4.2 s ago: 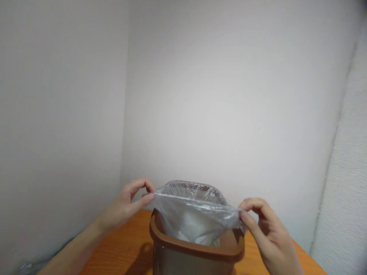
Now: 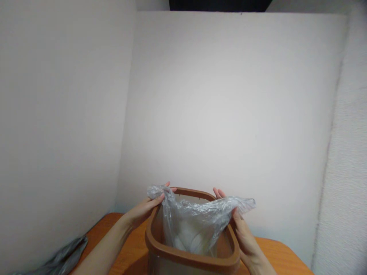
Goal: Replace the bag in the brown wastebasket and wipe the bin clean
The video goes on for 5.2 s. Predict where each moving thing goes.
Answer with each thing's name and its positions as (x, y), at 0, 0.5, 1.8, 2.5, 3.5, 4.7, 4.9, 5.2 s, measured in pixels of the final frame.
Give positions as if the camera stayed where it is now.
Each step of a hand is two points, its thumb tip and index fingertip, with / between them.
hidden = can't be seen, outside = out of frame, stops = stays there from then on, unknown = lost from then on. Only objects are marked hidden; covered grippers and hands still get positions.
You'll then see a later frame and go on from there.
filled translucent trash bag: (194, 225) (195, 220) (197, 234) (197, 234) (198, 234) (193, 230) (193, 231) (195, 235)
left hand: (166, 194)/(173, 188) (164, 181)/(172, 176) (207, 209)/(197, 217) (203, 212)/(200, 213) (201, 217)/(197, 222) (191, 194)/(188, 199) (186, 189)/(183, 196) (186, 196)/(182, 192)
right hand: (234, 205)/(221, 194) (240, 192)/(229, 184) (196, 198)/(197, 200) (192, 191)/(187, 203) unknown

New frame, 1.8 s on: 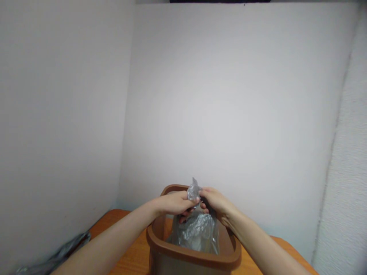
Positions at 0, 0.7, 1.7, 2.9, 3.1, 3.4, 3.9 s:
left hand: (206, 204)/(196, 211) (202, 206)/(199, 207) (199, 212)/(196, 216) (190, 189)/(187, 195) (185, 185)/(183, 191) (186, 191)/(182, 188) (185, 189)/(181, 185)
right hand: (195, 194)/(196, 195) (190, 186)/(186, 198) unknown

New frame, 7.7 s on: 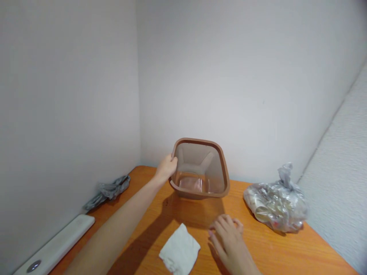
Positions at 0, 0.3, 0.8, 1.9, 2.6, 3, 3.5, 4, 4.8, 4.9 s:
brown wastebasket: (199, 170) (198, 181) (198, 199) (197, 202) stops
white cleaning wipe: (179, 250) (178, 251) (191, 253) (195, 233) (195, 237) stops
left hand: (179, 158)/(177, 159) (173, 172)/(175, 172) (170, 192)/(172, 182) (179, 224)/(183, 224) (181, 222)/(186, 224) (180, 223)/(186, 225) stops
right hand: (213, 232)/(211, 234) (189, 247)/(193, 246) (204, 255)/(211, 249) (194, 225)/(191, 221) (192, 227)/(189, 224) stops

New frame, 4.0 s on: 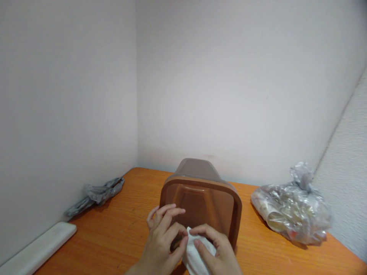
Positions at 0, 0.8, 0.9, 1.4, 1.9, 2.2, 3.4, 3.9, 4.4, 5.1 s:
white cleaning wipe: (197, 253) (199, 253) (198, 253) (199, 255) (197, 256) (197, 257) (203, 257) (203, 258) (196, 247) (185, 228)
left hand: (179, 234)/(186, 235) (178, 234)/(184, 235) (178, 234)/(184, 235) (181, 236)/(186, 239) (183, 240)/(187, 244) (182, 242)/(187, 244) (144, 221)/(148, 223) unknown
right hand: (194, 240)/(190, 237) (196, 238)/(191, 236) (195, 239)/(191, 237) (193, 239)/(195, 241) (191, 240)/(193, 242) (190, 241)/(192, 243) (202, 231)/(204, 227) (203, 231)/(203, 224) (195, 220)/(194, 212) (169, 253)/(176, 224)

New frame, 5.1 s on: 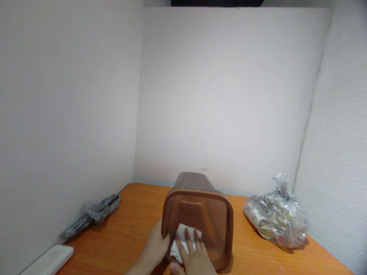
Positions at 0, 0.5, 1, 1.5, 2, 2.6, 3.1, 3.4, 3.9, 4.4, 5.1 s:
brown wastebasket: (197, 220) (197, 219) (200, 218) (208, 214) (216, 216) (215, 218) (217, 217) (211, 216) (209, 214) (213, 216) (217, 219)
white cleaning wipe: (185, 241) (187, 210) (197, 237) (194, 246) (196, 230) (206, 215) (219, 246) (210, 243) (188, 229) (201, 211) (218, 235)
left hand: (173, 230)/(176, 224) (171, 230)/(176, 216) (172, 225)/(179, 206) (184, 196)/(190, 190) (188, 207)/(199, 189) (186, 210)/(197, 191) (189, 218)/(183, 195) (179, 235)/(182, 212) (185, 198)/(194, 186) (193, 198)/(204, 188) (193, 196)/(201, 181)
right hand: (171, 267)/(176, 238) (182, 235)/(183, 223) (184, 248)/(188, 231) (182, 268)/(187, 242) (192, 240)/(188, 226) (200, 221)/(202, 210) (211, 260)/(211, 235) (205, 262)/(204, 236) (193, 239)/(185, 240) (189, 222)/(186, 212) (220, 245)/(212, 231)

